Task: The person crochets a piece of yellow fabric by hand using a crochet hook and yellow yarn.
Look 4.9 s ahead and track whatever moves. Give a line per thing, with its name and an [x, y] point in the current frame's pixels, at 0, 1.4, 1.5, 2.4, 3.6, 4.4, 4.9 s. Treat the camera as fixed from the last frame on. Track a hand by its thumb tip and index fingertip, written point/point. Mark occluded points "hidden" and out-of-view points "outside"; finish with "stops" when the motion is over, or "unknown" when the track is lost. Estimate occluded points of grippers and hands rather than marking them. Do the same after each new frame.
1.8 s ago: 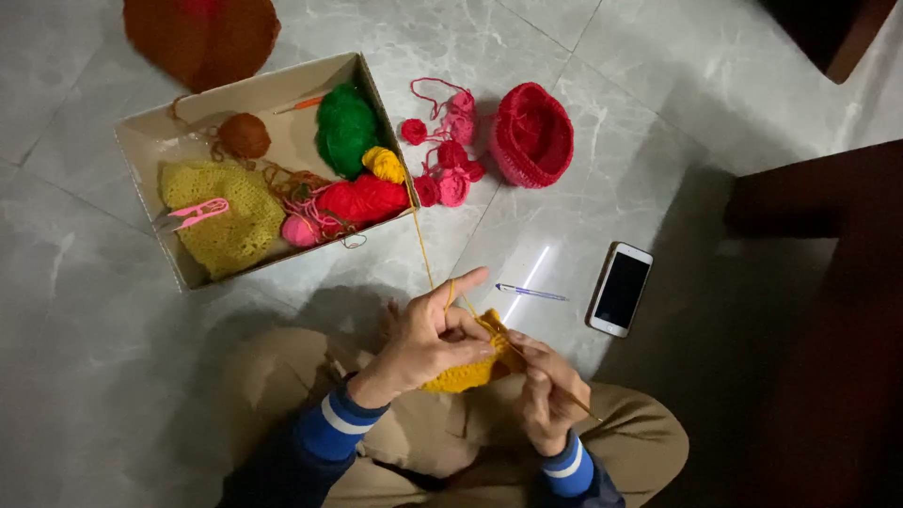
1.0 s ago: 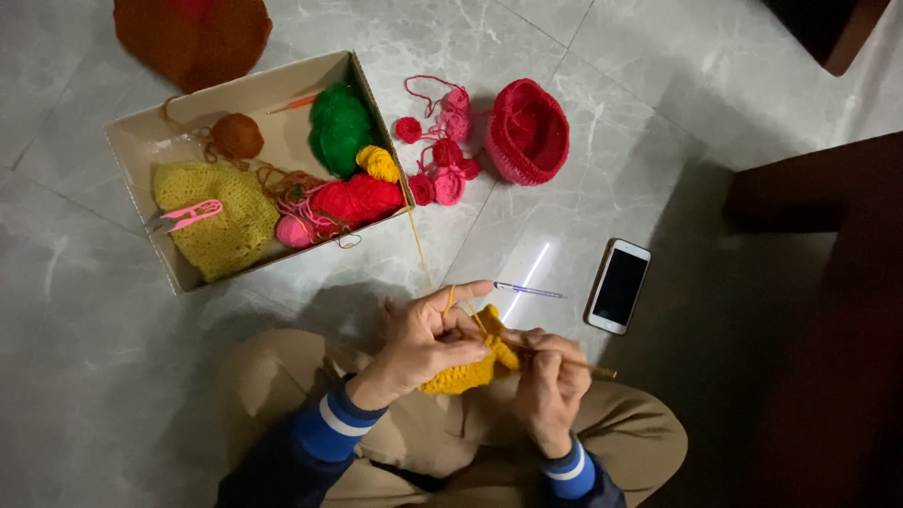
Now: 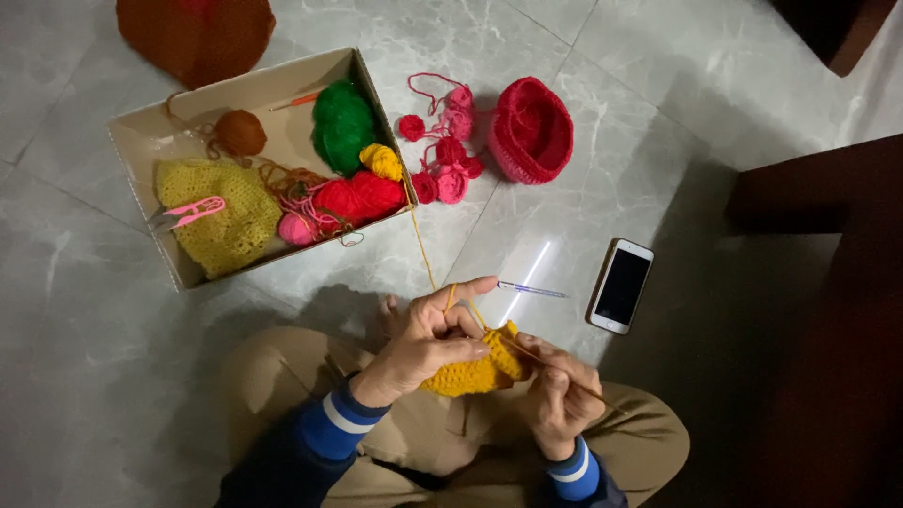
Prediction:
golden crochet hook: [550, 365] [531, 342] [541, 340] [548, 336] [531, 354] [513, 353] [546, 336]
left hand: [483, 352]/[494, 284] [491, 354]/[500, 291] [490, 353]/[497, 287] [480, 359]/[496, 284] [486, 350]/[487, 271] [488, 354]/[471, 261] [484, 366]/[501, 285]
right hand: [552, 370]/[548, 361] [544, 339]/[532, 336] [550, 337]/[538, 332] [563, 333]/[544, 329] [528, 357]/[520, 342] [499, 347]/[500, 336] [563, 335]/[547, 329]

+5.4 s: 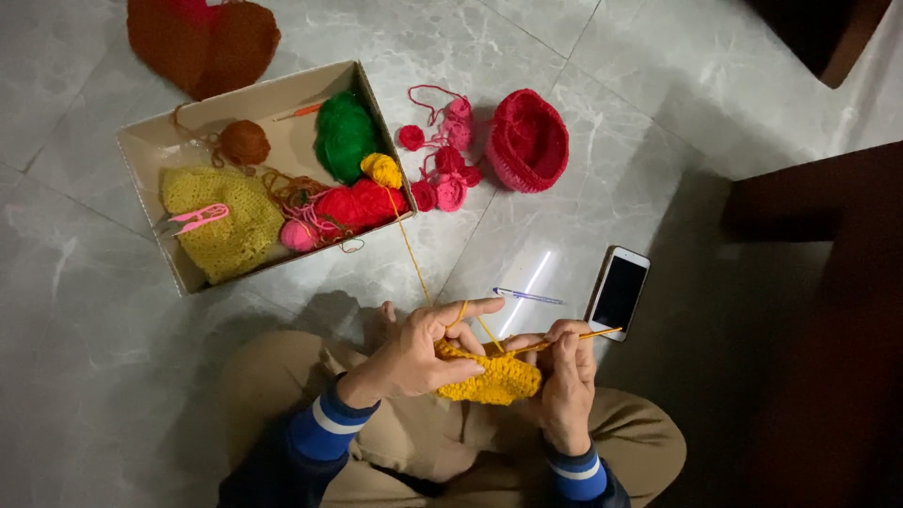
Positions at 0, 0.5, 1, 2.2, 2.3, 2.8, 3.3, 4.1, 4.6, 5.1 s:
yellow crocheted fabric: [488, 377] [490, 385] [488, 370] [461, 384] [468, 378] [465, 382] [477, 371] [473, 376] [472, 379] [462, 385]
golden crochet hook: [559, 341] [550, 342] [540, 360] [526, 375] [535, 383] [515, 374] [563, 358] [566, 375] [543, 373] [503, 375]
left hand: [476, 366]/[502, 303] [479, 379]/[501, 309] [464, 362]/[494, 307] [485, 379]/[500, 315] [487, 374]/[492, 290] [487, 378]/[492, 282] [475, 356]/[489, 314] [468, 362]/[491, 313] [484, 375]/[491, 291] [486, 374]/[467, 274]
right hand: [572, 335]/[554, 337] [562, 334]/[546, 338] [534, 356]/[544, 356] [511, 375]/[506, 361] [516, 374]/[515, 361] [502, 379]/[498, 369] [567, 355]/[556, 349] [557, 369]/[552, 363] [527, 368]/[519, 360] [500, 387]/[492, 369]

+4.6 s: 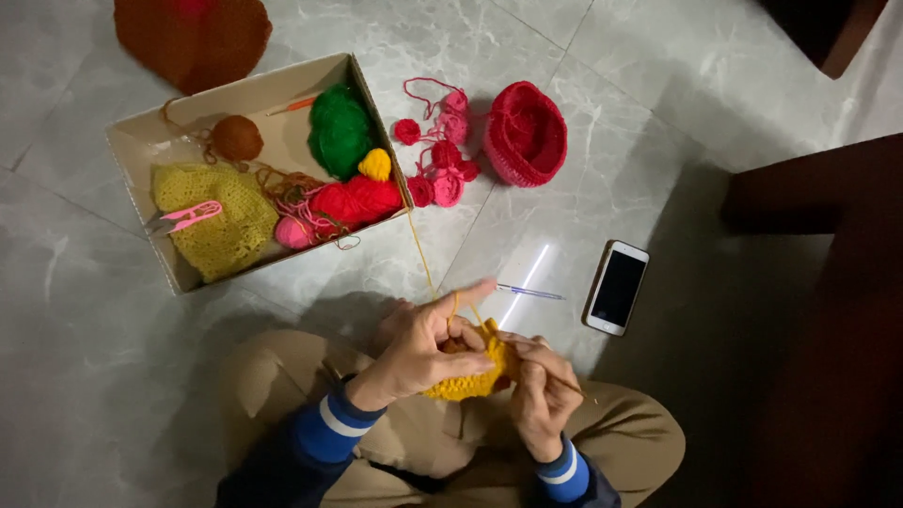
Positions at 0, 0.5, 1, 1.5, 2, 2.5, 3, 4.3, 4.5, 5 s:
golden crochet hook: [543, 367] [503, 369] [557, 385] [571, 377] [562, 359] [557, 356] [565, 358] [542, 364] [509, 360] [539, 367]
left hand: [485, 369]/[492, 285] [487, 368]/[468, 266] [472, 369]/[492, 287] [452, 379]/[496, 330] [480, 373]/[496, 284] [481, 370]/[500, 301] [477, 365]/[497, 311] [484, 359]/[491, 292] [482, 349]/[487, 285] [473, 345]/[481, 275]
right hand: [528, 362]/[520, 354] [500, 381]/[492, 363] [553, 380]/[540, 375] [579, 379]/[563, 374] [552, 352]/[541, 348] [509, 369]/[545, 339] [571, 354]/[559, 352] [537, 356]/[532, 353] [489, 352]/[490, 338] [534, 366]/[524, 366]

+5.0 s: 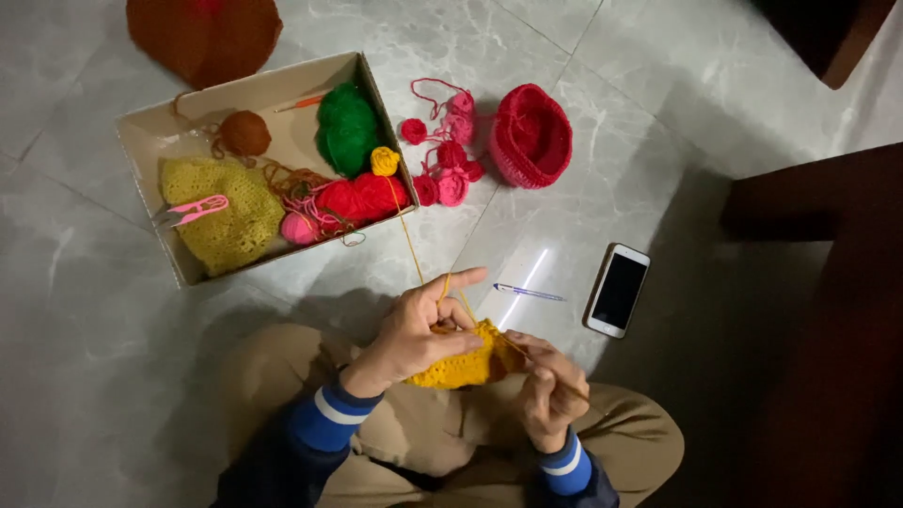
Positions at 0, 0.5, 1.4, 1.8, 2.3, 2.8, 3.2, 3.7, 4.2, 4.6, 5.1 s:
yellow crocheted fabric: [467, 361] [476, 359] [457, 358] [467, 349] [461, 354] [479, 354] [490, 366] [493, 368] [486, 369] [481, 374] [476, 378]
golden crochet hook: [543, 367] [568, 343] [507, 326] [505, 328] [504, 305] [577, 323] [568, 348] [570, 352] [560, 358] [544, 352] [532, 353]
left hand: [478, 344]/[486, 275] [474, 347]/[492, 295] [481, 339]/[496, 320] [494, 341]/[495, 299] [483, 326]/[487, 308] [490, 335]/[495, 335] [496, 350]/[501, 349] [497, 355]/[502, 352] [499, 348]/[505, 345] [503, 362]/[506, 354] [494, 368]/[500, 349]
right hand: [538, 366]/[528, 366] [578, 341]/[562, 337] [496, 328]/[499, 320] [501, 322]/[499, 326] [490, 300]/[494, 307] [615, 317]/[574, 319] [575, 346]/[558, 343] [571, 349]/[557, 343] [557, 355]/[546, 349] [544, 352]/[536, 350] [520, 356]/[523, 350]

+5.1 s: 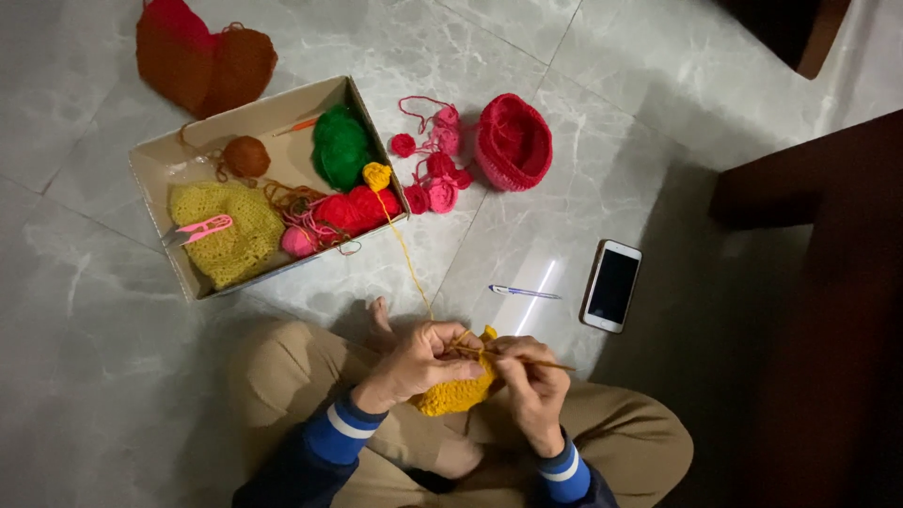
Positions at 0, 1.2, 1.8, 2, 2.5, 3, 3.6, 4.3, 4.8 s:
yellow crocheted fabric: [457, 385] [480, 368] [465, 383] [471, 383] [471, 376] [460, 383] [463, 379] [457, 381] [473, 380]
golden crochet hook: [514, 357] [538, 341] [531, 361] [544, 349] [535, 369] [540, 389] [530, 371] [519, 370] [556, 355]
left hand: [475, 374]/[481, 355] [487, 386]/[462, 278] [477, 376]/[481, 296] [473, 372]/[486, 312] [470, 356]/[477, 313] [468, 369]/[480, 310] [472, 364]/[477, 307] [477, 367]/[484, 306] [470, 360]/[468, 349]
right hand: [502, 361]/[504, 354] [533, 337]/[528, 334] [528, 358]/[522, 348] [550, 344]/[534, 341] [532, 367]/[531, 365] [526, 381]/[520, 377] [524, 365]/[518, 361] [506, 369]/[504, 357] [558, 350]/[548, 352]

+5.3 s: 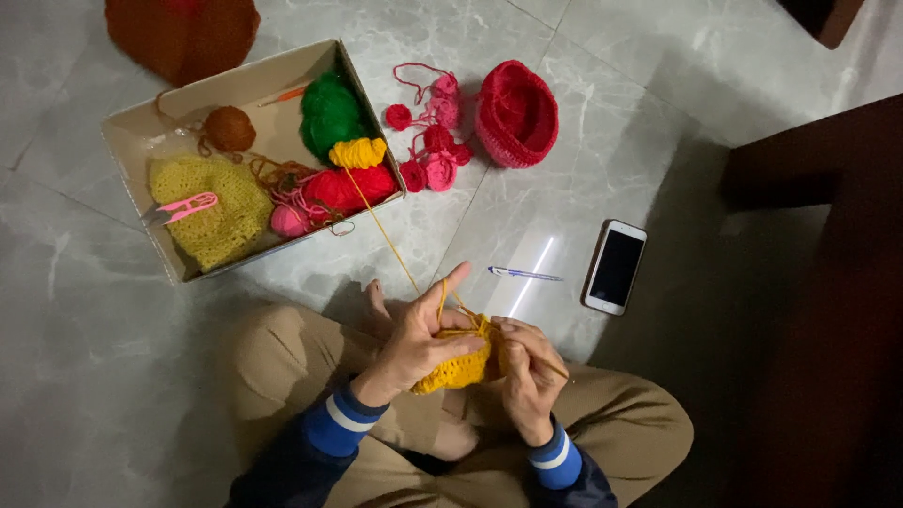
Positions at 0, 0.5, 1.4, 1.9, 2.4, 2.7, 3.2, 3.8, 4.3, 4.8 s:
yellow crocheted fabric: [460, 361] [452, 370] [457, 374] [460, 377] [454, 392] [459, 371] [470, 359] [469, 367] [470, 362] [453, 365]
golden crochet hook: [522, 349] [492, 353] [562, 349] [543, 337] [549, 353] [538, 335] [540, 345] [533, 339] [542, 342] [509, 353]
left hand: [477, 347]/[467, 265] [472, 349]/[449, 261] [461, 357]/[485, 286] [472, 363]/[487, 285] [455, 379]/[499, 313] [463, 363]/[492, 301] [476, 350]/[474, 275] [464, 355]/[482, 292] [459, 344]/[473, 293] [471, 359]/[481, 285]
right hand: [510, 345]/[503, 335] [485, 355]/[481, 338] [562, 345]/[551, 341] [548, 336]/[533, 336] [548, 351]/[537, 351] [544, 333]/[532, 334] [531, 337]/[521, 333] [542, 333]/[528, 330] [539, 342]/[529, 336] [502, 363]/[498, 350]

